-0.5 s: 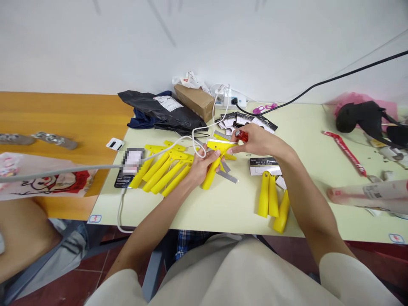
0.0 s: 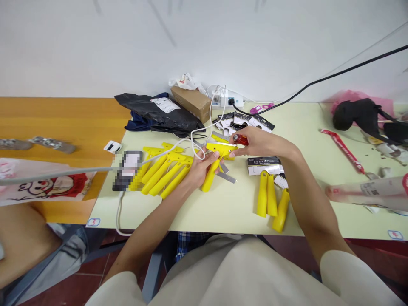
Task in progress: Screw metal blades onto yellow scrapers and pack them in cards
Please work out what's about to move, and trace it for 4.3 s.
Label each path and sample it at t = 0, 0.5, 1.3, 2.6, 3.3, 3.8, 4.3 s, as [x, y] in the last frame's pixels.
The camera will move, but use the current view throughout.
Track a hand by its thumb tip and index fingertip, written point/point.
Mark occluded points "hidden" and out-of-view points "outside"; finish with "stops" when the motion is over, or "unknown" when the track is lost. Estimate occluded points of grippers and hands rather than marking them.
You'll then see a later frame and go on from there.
yellow scraper: [215, 162] [213, 161] [211, 158] [212, 158] [208, 155] [207, 155] [216, 166]
red-handled screwdriver: [241, 139] [244, 136] [246, 145] [236, 146] [224, 153] [237, 150] [229, 148]
left hand: [222, 153]/[217, 150] [220, 152]/[213, 149] [215, 148]/[209, 147] [216, 148]/[211, 148] [210, 143]/[205, 145] [209, 143]/[203, 145] [225, 155]/[218, 153]
right hand: [229, 156]/[240, 148] [231, 146]/[239, 145] [246, 156]/[249, 151] [237, 152]/[237, 151] [225, 157]/[225, 159] [239, 153]/[241, 155] [228, 150]/[222, 153]

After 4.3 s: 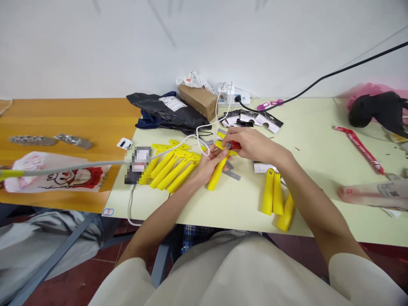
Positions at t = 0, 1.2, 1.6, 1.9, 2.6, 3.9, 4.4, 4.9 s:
yellow scraper: [221, 163] [221, 159] [224, 158] [231, 151] [240, 139] [233, 163] [229, 161] [229, 161]
red-handled screwdriver: [234, 145] [246, 132] [246, 134] [254, 132] [270, 124] [247, 133] stops
left hand: [230, 152]/[223, 150] [229, 152]/[224, 147] [233, 156]/[223, 141] [233, 164]/[222, 137] [237, 152]/[248, 136] [240, 155]/[232, 149] [238, 153]/[227, 150] [235, 152]/[224, 148]
right hand: [233, 147]/[227, 150] [233, 139]/[236, 140] [237, 142]/[251, 142] [244, 140]/[260, 140] [257, 133]/[273, 136] [237, 143]/[243, 143] [239, 142]/[250, 142] [235, 139]/[247, 141]

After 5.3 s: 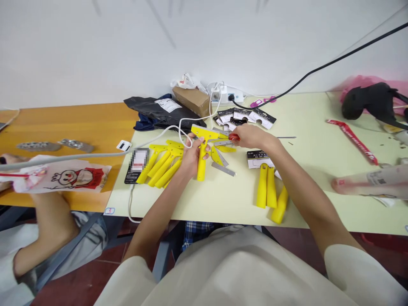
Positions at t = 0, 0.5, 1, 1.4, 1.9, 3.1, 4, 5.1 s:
red-handled screwdriver: [235, 137] [233, 140] [235, 130] [223, 140] [226, 133] [227, 134] [229, 132] [220, 150]
left hand: [206, 138]/[195, 137] [212, 143]/[204, 141] [210, 142]/[202, 141] [213, 143]/[203, 141] [212, 143]/[203, 141] [212, 142]/[202, 140] [214, 145]/[205, 142] [202, 137]/[193, 137]
right hand: [237, 143]/[239, 143] [234, 146]/[234, 146] [236, 135]/[235, 135] [225, 143]/[220, 143] [220, 137]/[221, 137] [218, 141]/[219, 140] [222, 143]/[224, 140] [219, 153]/[221, 156]

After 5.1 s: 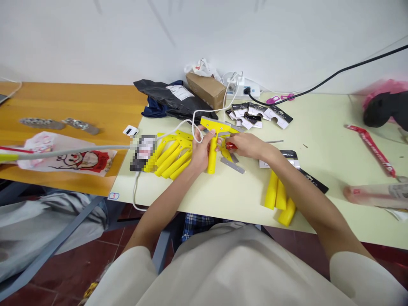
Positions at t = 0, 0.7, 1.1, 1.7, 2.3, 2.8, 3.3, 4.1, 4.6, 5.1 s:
yellow scraper: [214, 142] [216, 142] [217, 146] [223, 156] [222, 156] [223, 153] [226, 153] [227, 156] [226, 156] [221, 152]
red-handled screwdriver: [231, 146] [232, 147] [239, 141] [232, 135] [239, 129] outside [372, 230] [347, 221] [293, 144] [251, 148]
left hand: [218, 130]/[206, 130] [220, 131]/[208, 131] [224, 134]/[211, 132] [232, 144]/[221, 139] [235, 145]/[224, 140] [231, 142]/[220, 138] [231, 142]/[221, 138] [233, 141]/[223, 141] [230, 137]/[223, 140] [225, 133]/[220, 138]
right hand: [230, 149]/[232, 152] [231, 152]/[235, 154] [237, 143]/[236, 145] [230, 139]/[227, 138] [228, 134]/[231, 135] [300, 168]/[297, 158] [313, 180]/[296, 176] [403, 211]/[331, 195] [265, 153]/[255, 151] [252, 143]/[235, 151]

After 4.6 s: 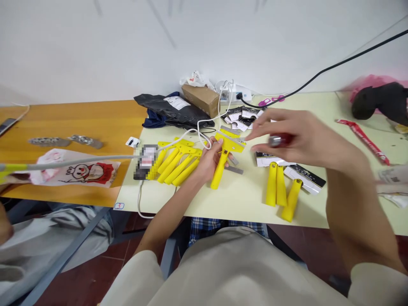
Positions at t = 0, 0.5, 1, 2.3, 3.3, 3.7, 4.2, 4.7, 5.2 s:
yellow scraper: [224, 157] [219, 154] [221, 158] [224, 156] [229, 149] [231, 147] [224, 145] [214, 141] [215, 142]
red-handled screwdriver: [280, 140] [246, 148] [243, 157] [245, 135] [250, 129] [252, 127] [252, 125] [232, 156] [231, 154]
left hand: [226, 139]/[220, 143] [221, 136]/[217, 141] [226, 141]/[224, 144] [230, 147]/[221, 143] [237, 141]/[228, 137] [241, 138]/[231, 135] [231, 135]/[220, 133] [218, 129]/[205, 129] [220, 130]/[207, 131]
right hand: [258, 151]/[248, 150] [246, 144]/[231, 152] [248, 145]/[237, 154] [234, 143]/[238, 142] [239, 137]/[255, 136] [241, 134]/[251, 135] [242, 130]/[245, 133] [233, 157]/[232, 160] [233, 156]/[232, 158]

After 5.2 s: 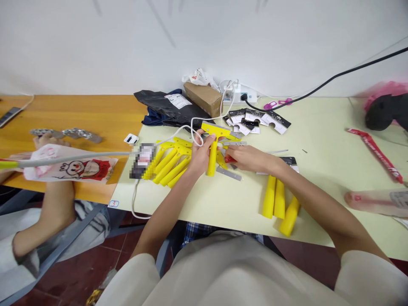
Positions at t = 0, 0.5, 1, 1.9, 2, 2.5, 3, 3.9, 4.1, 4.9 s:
yellow scraper: [214, 146] [221, 151] [221, 152] [223, 152] stops
red-handled screwdriver: [231, 159] [242, 137] [249, 135] [250, 132] [249, 131] [244, 139] [241, 139] [251, 130] [249, 132] [249, 135]
left hand: [219, 134]/[206, 133] [228, 140]/[216, 137] [228, 139]/[216, 137] [229, 142]/[219, 139] [229, 142]/[218, 139] [229, 140]/[216, 139] [230, 140]/[217, 139] [232, 142]/[219, 139] stops
right hand: [232, 161]/[231, 162] [234, 139]/[233, 140] [238, 138]/[235, 138] [236, 141]/[238, 138] [236, 139]/[237, 138] [239, 140]/[231, 140] [239, 142]/[233, 141] [241, 136]/[240, 137] [237, 140]/[238, 137] [237, 138]/[237, 140]

